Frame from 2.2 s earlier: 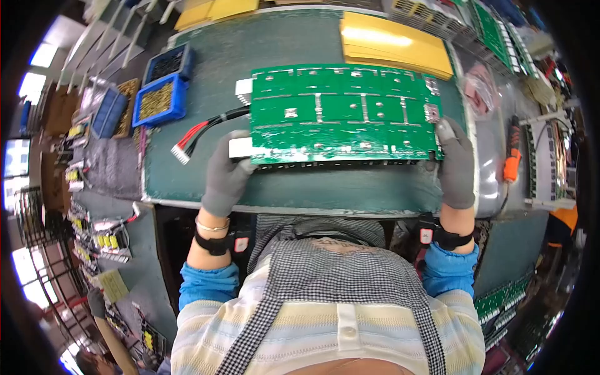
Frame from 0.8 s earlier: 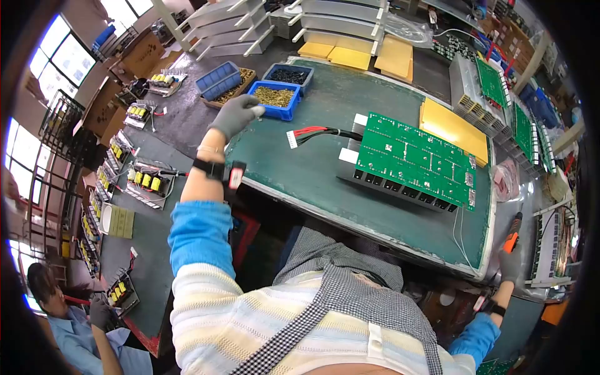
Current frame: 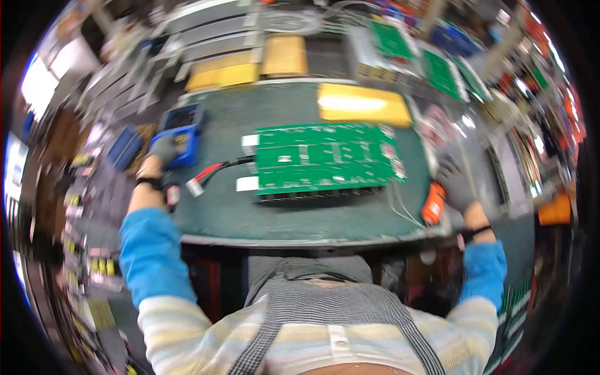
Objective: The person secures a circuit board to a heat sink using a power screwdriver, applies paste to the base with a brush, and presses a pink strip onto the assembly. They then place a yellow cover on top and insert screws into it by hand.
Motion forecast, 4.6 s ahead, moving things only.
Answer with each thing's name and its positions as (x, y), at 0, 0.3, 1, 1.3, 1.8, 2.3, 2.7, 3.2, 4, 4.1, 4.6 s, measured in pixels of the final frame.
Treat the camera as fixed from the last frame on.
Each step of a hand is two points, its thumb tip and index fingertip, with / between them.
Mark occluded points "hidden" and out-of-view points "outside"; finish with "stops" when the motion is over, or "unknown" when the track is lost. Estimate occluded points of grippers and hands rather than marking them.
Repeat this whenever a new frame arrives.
orange and black power screwdriver: (437, 195) (464, 188) (476, 213) (471, 247) (475, 222) (475, 217) (477, 212) (485, 168) (457, 116) (452, 113) (446, 104)
left hand: (183, 150)/(177, 141) (175, 143)/(174, 140) (190, 178)/(201, 166) (332, 233)/(332, 224) (358, 227)/(357, 220) (358, 219)/(357, 211) (363, 216)/(362, 210) (344, 184)/(341, 162) (342, 189)/(340, 169) stops
right hand: (441, 186)/(437, 178) (466, 182)/(473, 172) (520, 232)/(519, 155) (504, 264)/(512, 187) (495, 222)/(496, 170) (487, 209)/(489, 165) (489, 207)/(493, 168) (480, 157)/(501, 127) (451, 127)/(439, 101) (445, 127)/(431, 107) (440, 115)/(430, 101)

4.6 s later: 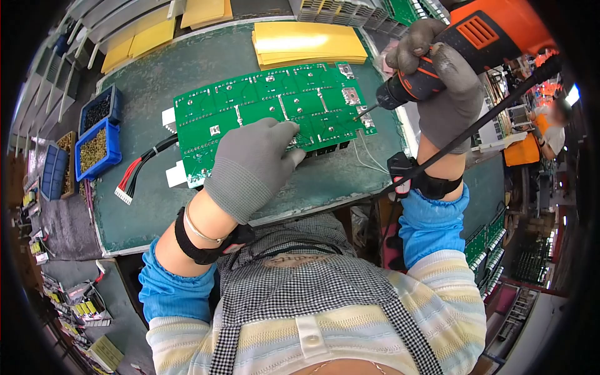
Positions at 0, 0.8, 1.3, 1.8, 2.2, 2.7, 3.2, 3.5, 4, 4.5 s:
orange and black power screwdriver: (459, 49) (483, 206) (470, 231) (467, 197) (449, 162) (272, 83) (79, 123) (90, 137) (323, 139) (452, 140)
left hand: (295, 154)/(291, 130) (278, 197)/(285, 178) (276, 222)/(285, 195) (279, 208)/(282, 189) (243, 205)/(241, 176) (139, 196)/(145, 174) (134, 185)/(151, 177) (137, 189)/(152, 166) (182, 202)/(192, 169) (241, 187)/(246, 159)
right hand: (448, 61)/(427, 38) (534, 235)/(529, 178) (522, 256)/(534, 164) (517, 218)/(519, 107) (500, 171)/(483, 55) (264, 58)/outside (65, 122)/(73, 94) (44, 144)/(72, 87) (504, 184)/outside (512, 145)/(474, 44)

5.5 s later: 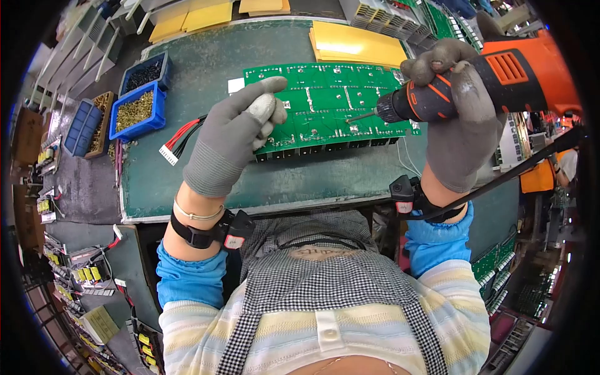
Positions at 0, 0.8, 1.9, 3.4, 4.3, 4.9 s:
orange and black power screwdriver: (478, 84) (448, 46) (505, 129) (441, 111) (441, 114) (445, 115)
left hand: (270, 94)/(281, 85) (281, 98)/(291, 99) (347, 112)/(349, 118) (248, 125)/(256, 68) stops
right hand: (460, 73)/(447, 56) (441, 40)/(414, 31) (537, 130)/(523, 103) (470, 109)/(441, 86) (470, 112)/(444, 89) (473, 117)/(448, 92)

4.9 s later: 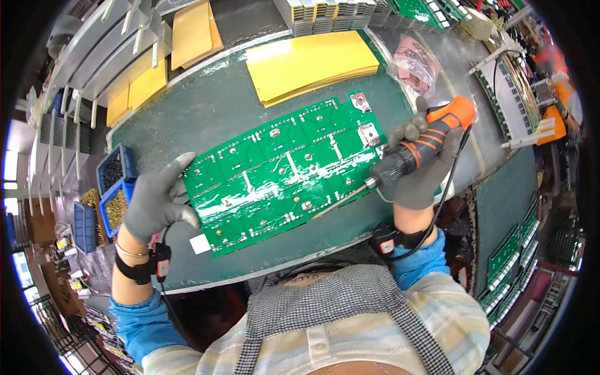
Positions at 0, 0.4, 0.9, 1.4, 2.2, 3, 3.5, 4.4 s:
orange and black power screwdriver: (424, 142) (525, 112) (514, 84) (416, 7) outside (324, 327) (164, 182) (87, 205)
left hand: (201, 229)/(188, 158) (151, 191)/(156, 161) (132, 212)/(133, 193) (139, 188)/(157, 175) (245, 266)/(243, 251) (226, 242)/(212, 225) (225, 266)/(165, 186) (236, 266)/(175, 189)
right hand: (464, 136)/(424, 106) (542, 113)/(515, 73) (476, 100)/(450, 61) outside unknown

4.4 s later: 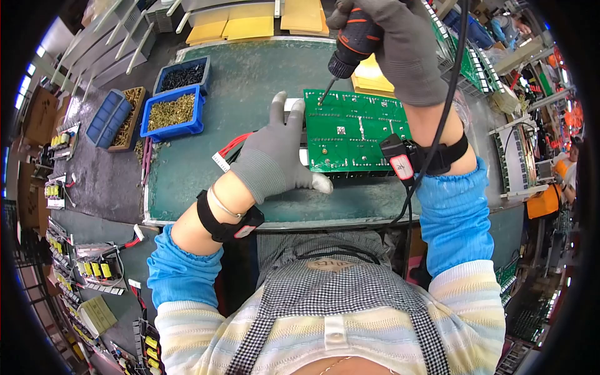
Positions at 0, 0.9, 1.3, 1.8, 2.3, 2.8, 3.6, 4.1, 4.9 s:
orange and black power screwdriver: (366, 28) (479, 77) (507, 105) (506, 124) (496, 115) (499, 95) (446, 54) (527, 167) (473, 186)
left hand: (326, 191)/(296, 102) (330, 104)/(335, 100) (333, 111)/(343, 113) (359, 134)/(356, 127) (358, 144)/(353, 121) (307, 126)/(296, 99) (213, 117)/(220, 102) (187, 121)/(196, 114) (282, 183)/(265, 108)
right hand: outside (518, 74)/(490, 46) (549, 116)/(529, 83) (539, 132)/(519, 77) (523, 110)/(505, 77) (494, 82)/(499, 65) (447, 29)/(444, 27) (550, 175)/(542, 145) (479, 185)/(474, 176)

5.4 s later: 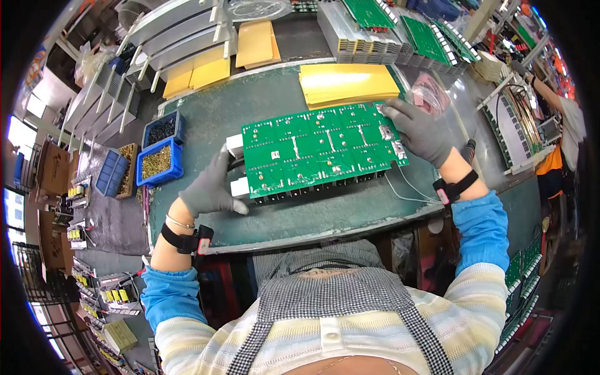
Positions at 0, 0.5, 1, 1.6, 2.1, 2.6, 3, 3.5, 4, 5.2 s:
green circuit board with heat sinks: (319, 150) (314, 173) (310, 156) (317, 161) stops
paste cup with red brush: (489, 69) (489, 69) (489, 69) (489, 69) (489, 69) (489, 69) (489, 69) (488, 65) (501, 48) (459, 135)
left hand: (247, 213)/(231, 143) (206, 174)/(241, 169) (209, 146)/(249, 171) (260, 234)/(228, 147) (258, 222)/(258, 175) (266, 215)/(268, 192) (311, 127)/(300, 117) (328, 107)/(311, 101) (322, 124)/(304, 110) (258, 217)/(248, 174)
right hand: (397, 129)/(387, 109) (393, 121)/(387, 110) (385, 161)/(382, 154) (487, 157)/(487, 149) (466, 191)/(467, 178) (490, 72)/(491, 70) (488, 56)/(490, 59) (486, 61)/(489, 64) (502, 41)/(506, 46) (468, 148)/(474, 146)

